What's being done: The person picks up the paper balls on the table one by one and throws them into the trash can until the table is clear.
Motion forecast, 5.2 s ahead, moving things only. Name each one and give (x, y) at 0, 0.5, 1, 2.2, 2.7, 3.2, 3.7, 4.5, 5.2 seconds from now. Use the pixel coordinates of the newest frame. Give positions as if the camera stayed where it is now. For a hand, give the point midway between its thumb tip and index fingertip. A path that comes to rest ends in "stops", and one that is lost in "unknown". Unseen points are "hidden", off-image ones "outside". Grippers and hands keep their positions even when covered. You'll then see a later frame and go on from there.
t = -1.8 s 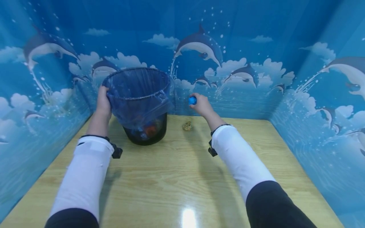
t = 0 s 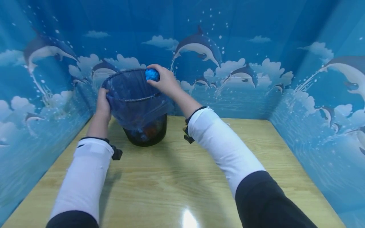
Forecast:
right hand: (146, 73) (142, 76) (146, 75) (181, 80) (181, 98) (182, 119) (183, 126) (184, 129) (186, 129)

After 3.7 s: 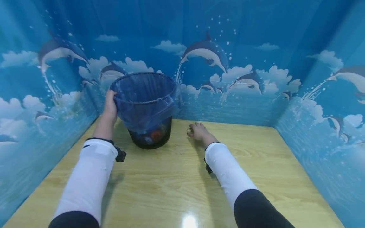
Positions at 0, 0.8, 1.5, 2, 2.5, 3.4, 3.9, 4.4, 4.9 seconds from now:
yellow crumpled paper ball: (190, 131) (191, 133) (192, 132) (192, 128) (195, 123) (194, 87) (178, 72) (164, 75) hidden
right hand: (187, 129) (189, 133) (190, 133) (191, 129) (192, 122) (190, 87) (172, 71) (158, 74) (158, 77)

